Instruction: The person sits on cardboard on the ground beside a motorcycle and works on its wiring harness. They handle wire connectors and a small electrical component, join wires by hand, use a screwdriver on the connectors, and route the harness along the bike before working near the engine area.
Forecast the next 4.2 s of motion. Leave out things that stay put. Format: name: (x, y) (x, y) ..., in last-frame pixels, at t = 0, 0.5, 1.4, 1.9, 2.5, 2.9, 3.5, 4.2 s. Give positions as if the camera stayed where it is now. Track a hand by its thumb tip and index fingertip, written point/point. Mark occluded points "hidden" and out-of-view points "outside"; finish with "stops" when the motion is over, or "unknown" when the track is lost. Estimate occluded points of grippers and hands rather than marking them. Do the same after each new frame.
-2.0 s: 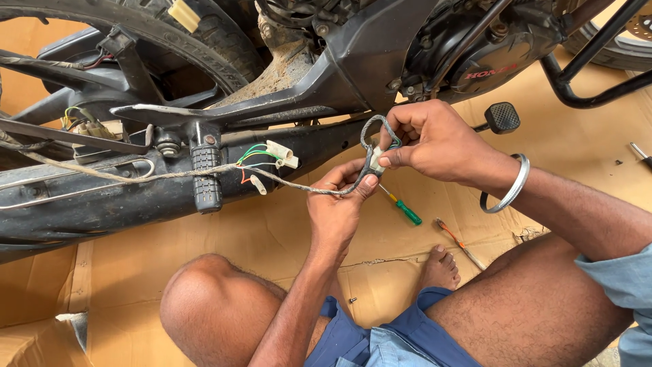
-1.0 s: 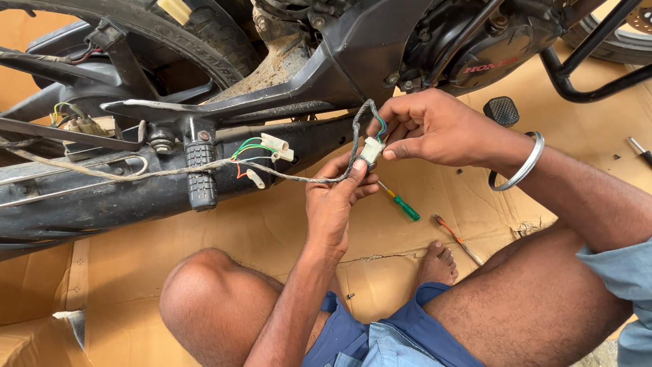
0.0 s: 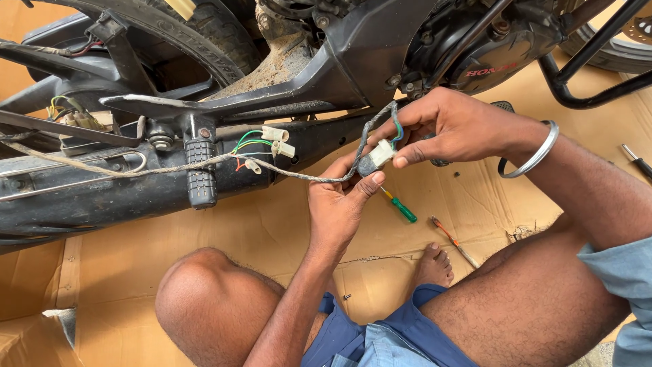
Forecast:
wiring harness with white connectors: (232, 155) (234, 152) (233, 152) (235, 152) (236, 151) (235, 150) (236, 149) (240, 167)
left hand: (382, 176)/(372, 150) (383, 173)/(369, 145) (378, 174)/(361, 149) (376, 174)/(360, 149) (379, 170)/(360, 146) (381, 166)/(363, 153) (377, 166)/(361, 156) (364, 175)/(350, 164)
right hand: (398, 167)/(372, 144) (400, 163)/(380, 141) (395, 161)/(379, 141) (394, 160)/(379, 142) (393, 159)/(376, 140) (390, 151)/(373, 135) (381, 152)/(371, 141) (403, 214)/(391, 185)

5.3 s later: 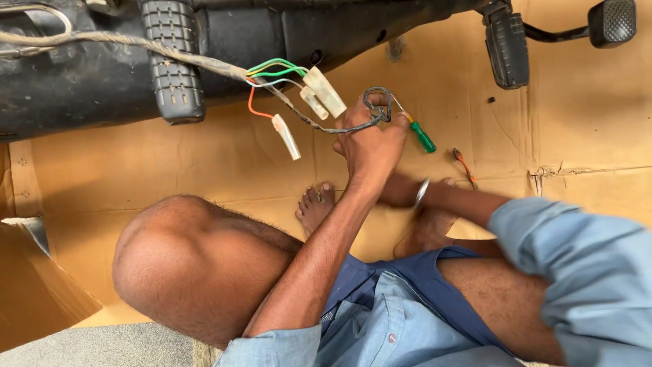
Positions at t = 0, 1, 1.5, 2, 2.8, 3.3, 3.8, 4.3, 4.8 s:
wiring harness with white connectors: (244, 75) (232, 87) (226, 85) (238, 84) (245, 87) (261, 82) (249, 104) (260, 124) (266, 118)
green-handled screwdriver: (415, 125) (415, 125) (415, 125) (415, 125) (415, 125) (390, 158) (377, 173) (502, 256) outside
small dark screw: hidden hidden (429, 131) (423, 121) (422, 121) (428, 133) (435, 150) (447, 175) (447, 175)
left hand: (402, 119)/(385, 105) (386, 123)/(343, 106) (383, 126)/(342, 105) (384, 128)/(347, 107) (387, 131)/(350, 109) (379, 145)/(321, 133) (317, 205)/(259, 180) (280, 169)/(295, 150) (310, 145)/(332, 135)
right hand: (379, 203)/(375, 195) (430, 129)/(433, 126) (432, 122)/(434, 125) (423, 126)/(425, 120) (415, 134)/(424, 132) (395, 165)/(403, 158) (392, 167)/(402, 159) (551, 257)/(512, 205) (617, 312)/(643, 272)

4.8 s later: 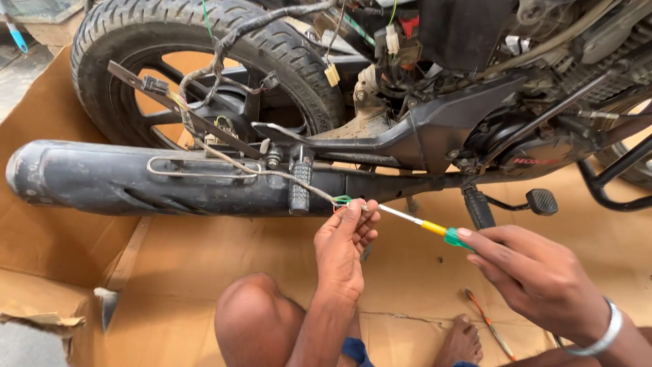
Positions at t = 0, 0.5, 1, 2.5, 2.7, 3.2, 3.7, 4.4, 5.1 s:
green-handled screwdriver: (444, 232) (422, 231) (415, 240) (412, 242) (411, 240) (415, 240) (412, 236) (451, 243) (444, 257)
left hand: (355, 205)/(364, 205) (347, 206)/(356, 204) (344, 205)/(352, 206) (348, 208)/(354, 209) (347, 208)/(354, 210) (341, 204)/(356, 206) (335, 205)/(353, 204) (335, 205)/(347, 209) (361, 211)/(358, 209)
right hand: (475, 263)/(463, 232) (443, 256)/(436, 230) (437, 262)/(431, 236) (434, 252)/(426, 232) (423, 255)/(422, 235) (427, 257)/(426, 233) (428, 243)/(419, 227) (468, 249)/(452, 259) (459, 267)/(453, 254)

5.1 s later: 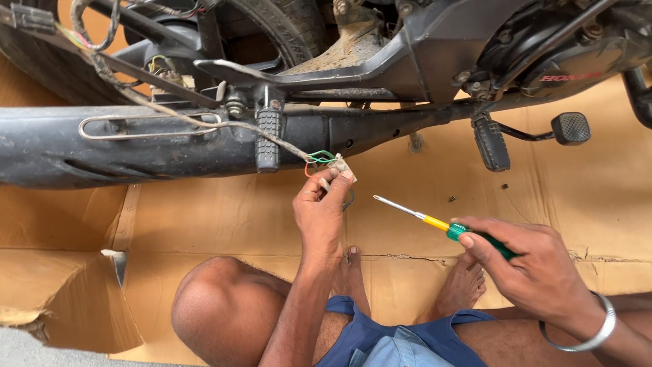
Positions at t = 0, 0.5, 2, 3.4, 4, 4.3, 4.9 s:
green-handled screwdriver: (447, 227) (432, 212) (454, 216) (453, 214) (441, 216) (433, 212) (430, 216)
left hand: (345, 175)/(343, 170) (351, 172)/(357, 170) (345, 167)/(352, 161) (335, 172)/(328, 163) (343, 176)/(355, 175) stops
right hand: (466, 242)/(459, 223) (441, 230)/(444, 200) (476, 227)/(464, 211) (466, 230)/(466, 207) (448, 233)/(454, 210) (440, 229)/(445, 206) (437, 231)/(443, 209)

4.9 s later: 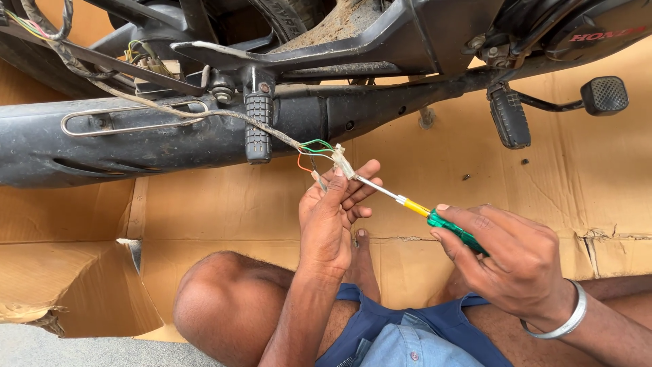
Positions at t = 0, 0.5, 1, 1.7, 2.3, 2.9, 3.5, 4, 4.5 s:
green-handled screwdriver: (429, 214) (416, 214) (415, 210) (418, 212) (445, 234) (417, 221) (412, 213) (412, 222) (432, 228)
left hand: (338, 171)/(352, 170) (340, 173)/(349, 169) (340, 173)/(351, 168) (345, 171)/(351, 162) (323, 166)/(334, 160) (331, 171)/(344, 165) (338, 173)/(348, 172) (329, 170)/(340, 165) (318, 164)/(332, 160)
right hand: (437, 230)/(443, 206) (422, 232)/(420, 204) (419, 226)/(416, 203) (438, 234)/(422, 204) (453, 258)/(445, 225) (429, 236)/(422, 204) (438, 231)/(419, 205) (417, 242)/(423, 213) (442, 242)/(445, 219)

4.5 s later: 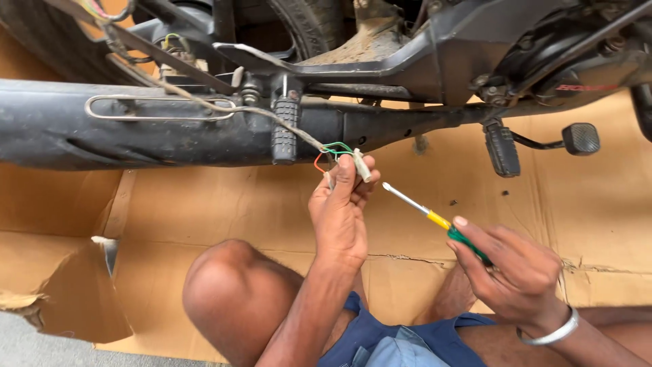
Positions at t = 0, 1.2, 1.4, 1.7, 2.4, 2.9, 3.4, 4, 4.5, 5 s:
green-handled screwdriver: (448, 226) (421, 219) (424, 212) (432, 211) (428, 213) (435, 206) (431, 216) (452, 229) (445, 217) (474, 202)
left hand: (345, 162)/(356, 160) (348, 172)/(358, 169) (353, 170)/(360, 168) (356, 168)/(360, 168) (337, 165)/(350, 150) (346, 163)/(352, 165) (335, 165)/(348, 167) (356, 169)/(355, 162) (361, 166)/(360, 164) (375, 174)/(367, 171)
right hand: (456, 240)/(462, 218) (442, 220)/(424, 215) (436, 227)/(431, 207) (450, 228)/(445, 209) (452, 220)/(434, 216) (454, 229)/(449, 199) (455, 230)/(445, 228) (472, 243)/(473, 224) (468, 234)/(465, 210) (488, 224)/(486, 203)

